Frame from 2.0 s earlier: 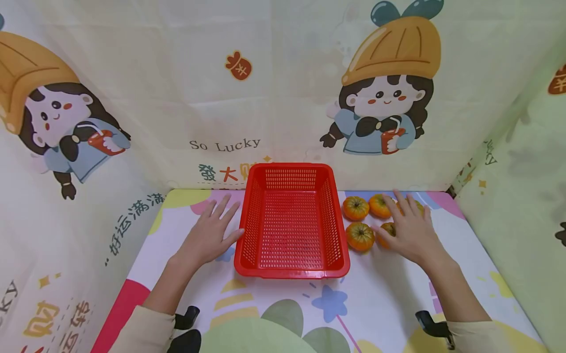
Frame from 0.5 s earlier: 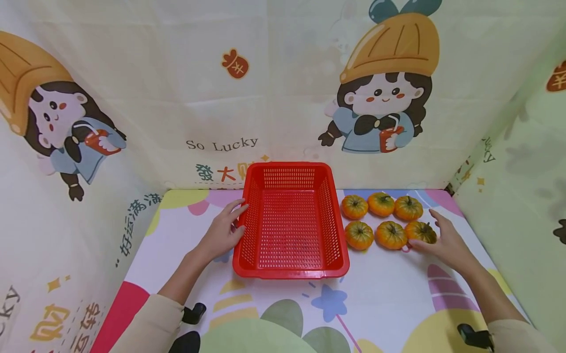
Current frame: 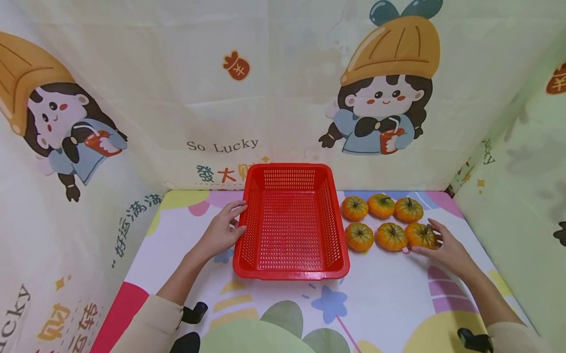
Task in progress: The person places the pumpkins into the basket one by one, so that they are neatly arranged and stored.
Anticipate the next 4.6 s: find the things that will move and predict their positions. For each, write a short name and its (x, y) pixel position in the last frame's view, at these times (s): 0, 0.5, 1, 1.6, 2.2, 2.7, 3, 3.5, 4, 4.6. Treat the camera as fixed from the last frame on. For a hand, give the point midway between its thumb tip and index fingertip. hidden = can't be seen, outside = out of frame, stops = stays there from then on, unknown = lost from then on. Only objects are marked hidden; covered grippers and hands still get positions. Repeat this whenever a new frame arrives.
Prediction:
small orange pumpkin: (421, 236) (421, 237) (423, 237) (427, 226) (400, 210) (367, 201) (349, 197) (324, 189) (303, 183) (285, 186)
right hand: (424, 234) (425, 238) (428, 237) (431, 226) (403, 209) (369, 200) (349, 197) (324, 188) (301, 182) (284, 187)

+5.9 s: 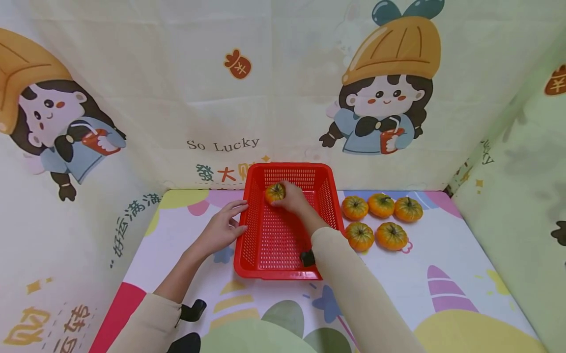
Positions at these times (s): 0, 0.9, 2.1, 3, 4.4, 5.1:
right hand: (274, 194) (276, 186) (338, 183) (384, 220) (391, 235) (394, 226)

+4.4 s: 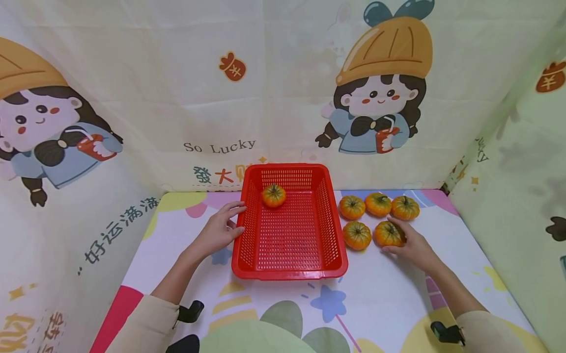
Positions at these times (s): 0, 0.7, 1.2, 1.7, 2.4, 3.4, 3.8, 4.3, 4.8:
small orange pumpkin: (387, 234) (390, 224) (371, 212) (348, 196) (320, 181) (300, 186) (299, 191) stops
right hand: (388, 234) (390, 225) (369, 212) (343, 197) (317, 181) (297, 184) (296, 189) stops

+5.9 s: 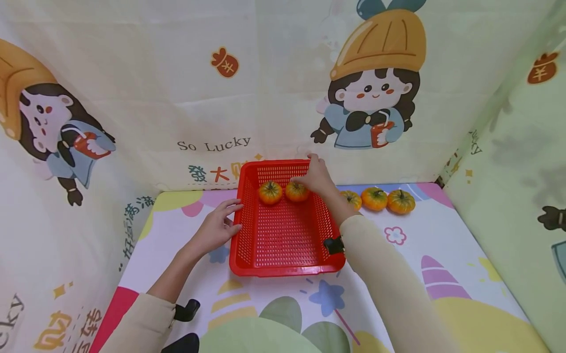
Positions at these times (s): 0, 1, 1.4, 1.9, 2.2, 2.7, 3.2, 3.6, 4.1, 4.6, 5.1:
small orange pumpkin: (354, 230) (354, 230) (354, 230) (353, 230) (354, 230) (354, 230) (354, 226) (358, 210) (332, 196) (302, 190) (282, 193)
right hand: (300, 166) (343, 194) (351, 219) (353, 231) (353, 231) (353, 232) (355, 227) (358, 211) (332, 197) (300, 191) (280, 196)

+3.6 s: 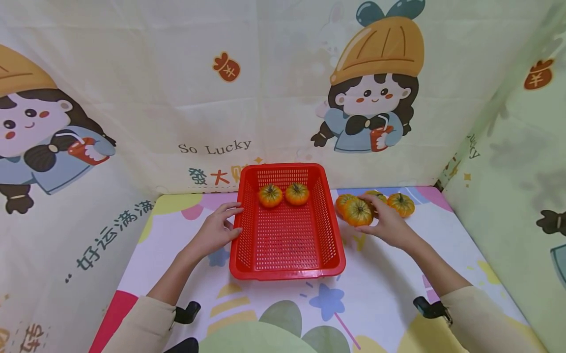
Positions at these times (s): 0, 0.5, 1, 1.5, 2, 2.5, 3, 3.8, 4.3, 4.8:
small orange pumpkin: (358, 213) (332, 198) (302, 192) (283, 196) (273, 208) (273, 217) stops
right hand: (358, 214) (332, 200) (301, 193) (281, 198) (270, 210) (270, 218) (267, 221) (267, 220) (275, 211) (294, 204)

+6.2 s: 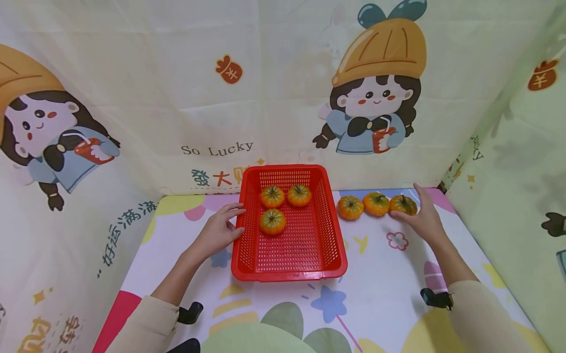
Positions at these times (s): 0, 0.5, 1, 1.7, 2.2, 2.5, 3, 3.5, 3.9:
small orange pumpkin: (402, 206) (402, 206) (402, 206) (404, 208) (407, 208) (408, 206) (386, 199) (354, 199) (329, 202)
right hand: (406, 198) (407, 203) (406, 204) (408, 206) (411, 205) (410, 204) (387, 198) (355, 200) (328, 204)

